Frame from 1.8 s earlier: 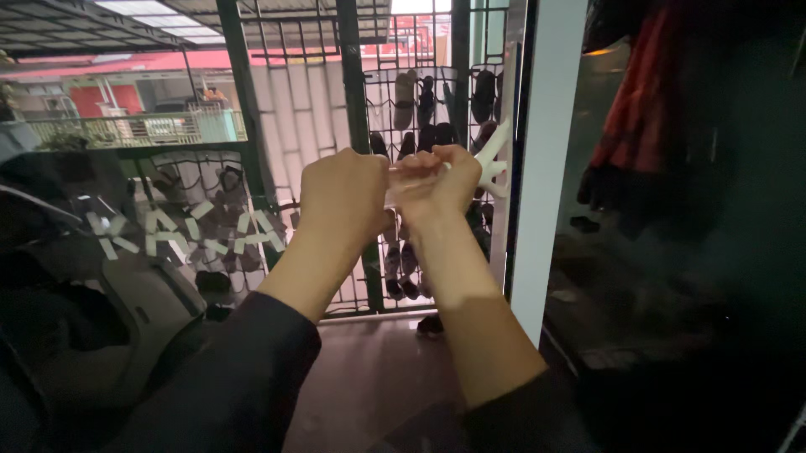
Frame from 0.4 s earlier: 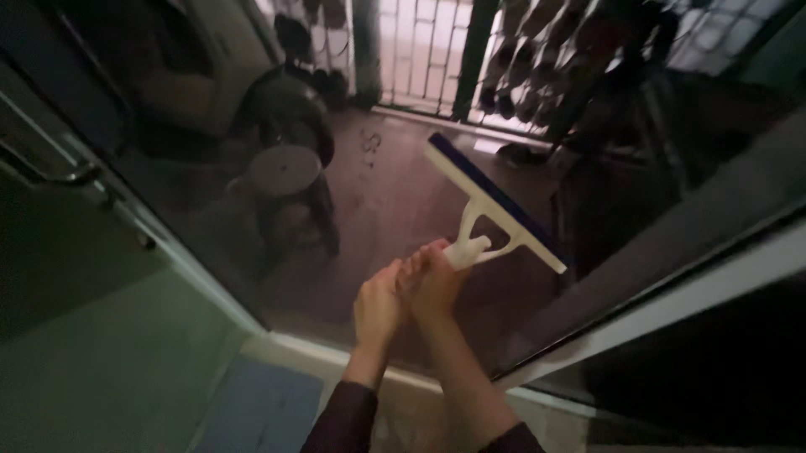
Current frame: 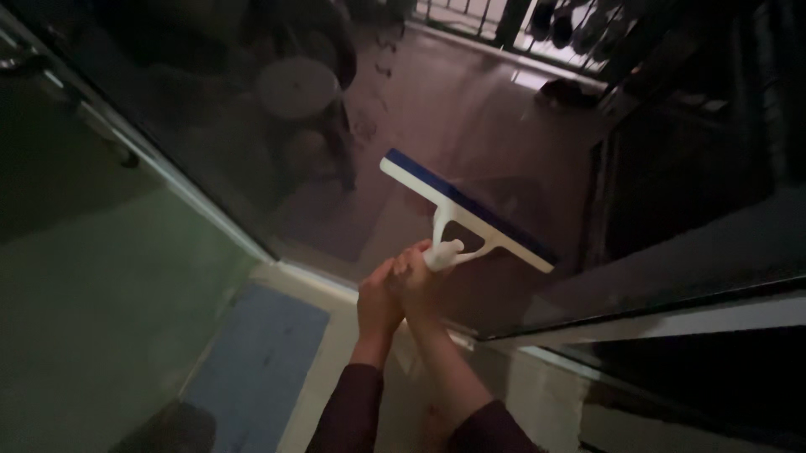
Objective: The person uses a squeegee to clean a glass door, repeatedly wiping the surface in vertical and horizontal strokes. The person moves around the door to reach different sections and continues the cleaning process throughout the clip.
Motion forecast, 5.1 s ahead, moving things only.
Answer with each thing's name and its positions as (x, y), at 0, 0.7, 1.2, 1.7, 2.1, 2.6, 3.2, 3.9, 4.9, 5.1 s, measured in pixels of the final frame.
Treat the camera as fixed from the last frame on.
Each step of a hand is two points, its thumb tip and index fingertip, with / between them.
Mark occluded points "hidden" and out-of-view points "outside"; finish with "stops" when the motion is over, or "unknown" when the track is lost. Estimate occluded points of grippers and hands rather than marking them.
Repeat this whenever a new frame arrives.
white squeegee with blue blade: (451, 247) (422, 279) (651, 259) outside outside (675, 210) (512, 219) (381, 178) hidden hidden
left hand: (408, 276)/(401, 263) (375, 352)/(375, 345) (471, 279)/(485, 262) (616, 223)/(654, 197) (587, 205)/(605, 180) (484, 211)/(498, 191) (411, 260)/(402, 230) (397, 224)/(357, 204) outside outside
right hand: (444, 247)/(419, 245) (390, 303)/(391, 312) (571, 233)/(565, 259) (784, 192)/(758, 216) (727, 181)/(706, 205) (600, 183)/(582, 207) (447, 217)/(448, 231) (351, 203)/(356, 197) outside unknown

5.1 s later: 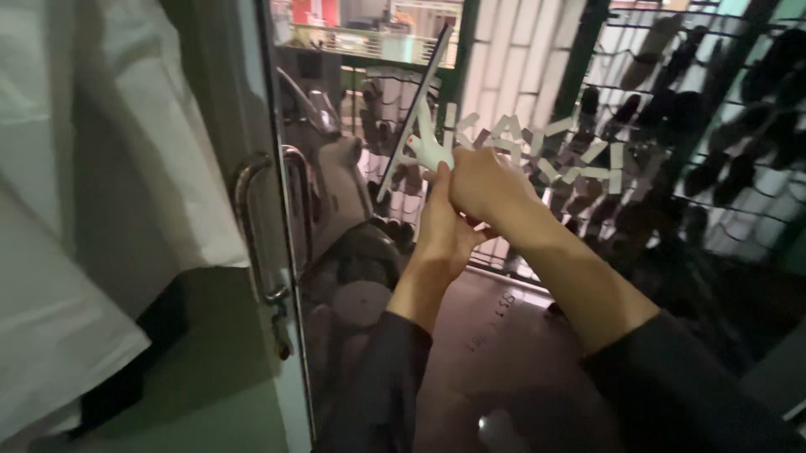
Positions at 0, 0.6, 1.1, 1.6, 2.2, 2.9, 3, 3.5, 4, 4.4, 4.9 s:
white squeegee with blue blade: (428, 146) (472, 161) (580, 196) (644, 230) (637, 293) (560, 435) (566, 432) (564, 294) (566, 251) (557, 289) (525, 422)
left hand: (437, 168)/(469, 166) (491, 182)/(526, 186) (605, 223)/(627, 227) (669, 256)/(693, 260) (662, 338)/(649, 321) outside outside (540, 358)/(542, 331) (548, 372)/(527, 291) (547, 367)/(533, 329) outside
right hand: (433, 174)/(459, 174) (493, 182)/(504, 187) (595, 233)/(624, 236) (670, 273)/(696, 279) (646, 336)/(659, 340) outside outside (549, 323)/(545, 334) (543, 270)/(542, 281) (535, 312)/(538, 311) (511, 440)/(514, 438)

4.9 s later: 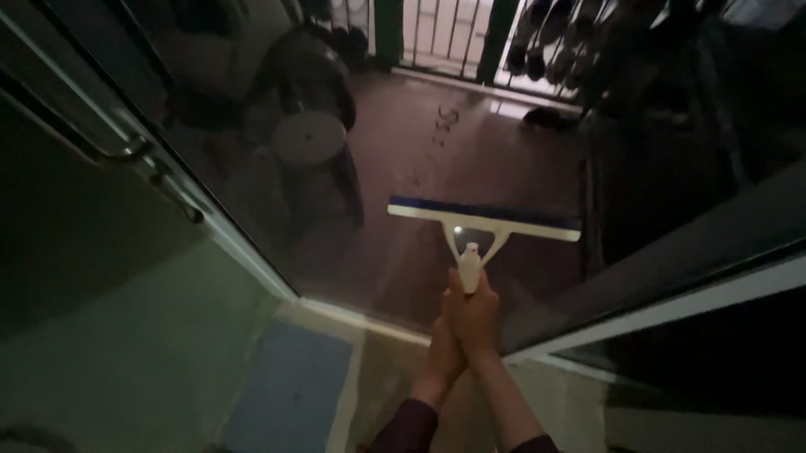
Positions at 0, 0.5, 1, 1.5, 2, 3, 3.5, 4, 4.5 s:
white squeegee with blue blade: (471, 253) (483, 297) (629, 214) outside outside (486, 315) (485, 325) (360, 226) outside
left hand: (483, 319)/(471, 292) (494, 371)/(473, 331) (603, 312)/(578, 247) outside (739, 208)/(705, 152) (489, 388)/(467, 350) (501, 357)/(481, 340) (344, 300)/(314, 263) (134, 97)/outside
right hand: (453, 274)/(458, 270) (468, 314)/(468, 322) (592, 240)/(586, 247) outside outside/(763, 80) (472, 327)/(466, 351) (476, 347)/(475, 350) (336, 281)/(335, 267) (87, 12)/(100, 25)

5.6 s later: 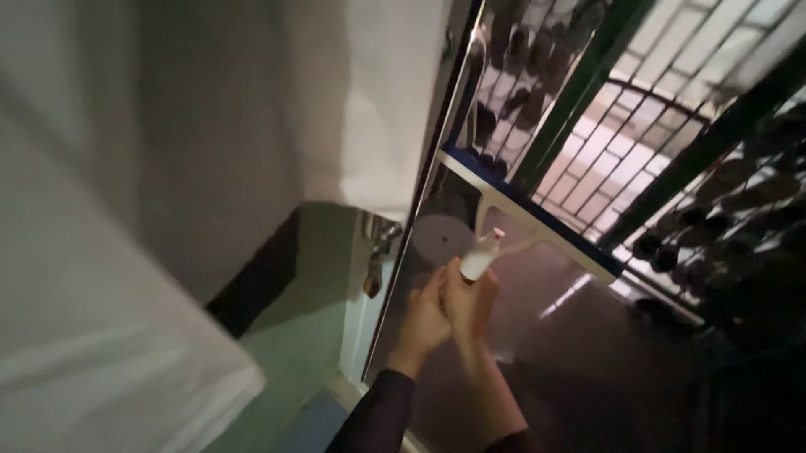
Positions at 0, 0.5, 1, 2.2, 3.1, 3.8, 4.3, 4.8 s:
white squeegee with blue blade: (489, 244) (445, 329) (422, 399) (417, 302) (571, 433) outside outside (657, 415)
left hand: (468, 296)/(455, 262) (429, 374)/(421, 341) outside/(398, 440) (424, 360)/(447, 348) outside outside outside outside
right hand: (456, 257)/(461, 268) (415, 342)/(417, 350) (396, 421)/(399, 428) (409, 330)/(432, 345) outside outside outside outside/(633, 450)

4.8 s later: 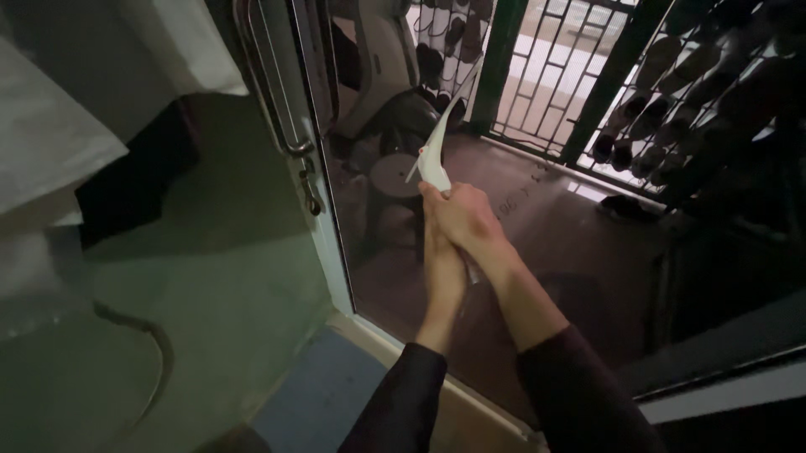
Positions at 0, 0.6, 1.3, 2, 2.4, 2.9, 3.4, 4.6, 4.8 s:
white squeegee with blue blade: (431, 157) (523, 209) (620, 316) (586, 368) (663, 296) (734, 247) (632, 309) (582, 373) (580, 380)
left hand: (436, 215)/(443, 196) (537, 275)/(519, 249) (647, 382)/(621, 343) (596, 422)/(580, 392) (659, 373)/(623, 325) (696, 325)/(692, 295) (608, 357)/(605, 342) (561, 410)/(550, 392) (558, 419)/(544, 403)
right hand: (426, 186)/(445, 201) (522, 237)/(530, 252) (616, 352)/(608, 359) (577, 389)/(567, 389) (660, 338)/(642, 323) (726, 274)/(688, 272) (627, 330)/(605, 326) (585, 390)/(558, 388) (583, 396)/(551, 399)

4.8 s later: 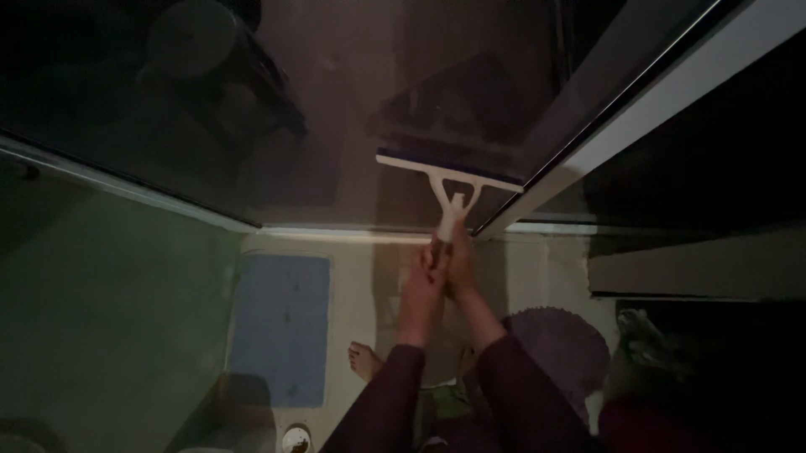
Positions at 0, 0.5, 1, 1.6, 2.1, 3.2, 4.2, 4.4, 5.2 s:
white squeegee with blue blade: (455, 205) (515, 211) (533, 198) (476, 200) (329, 201) (241, 243) (117, 191) (120, 195) (190, 209)
left hand: (443, 258)/(429, 246) (476, 260)/(454, 231) (486, 244)/(470, 215) (433, 247)/(416, 219) (293, 253)/(271, 230) (224, 309)/(231, 284) (134, 229)/(179, 206) (145, 227)/(185, 205) (205, 256)/(225, 245)
right hand: (461, 222)/(433, 239) (488, 223)/(484, 227) (502, 201)/(497, 218) (445, 204)/(448, 219) (303, 210)/(309, 221) (230, 276)/(244, 268) (121, 217)/(130, 200) (121, 221)/(131, 200) (184, 243)/(194, 238)

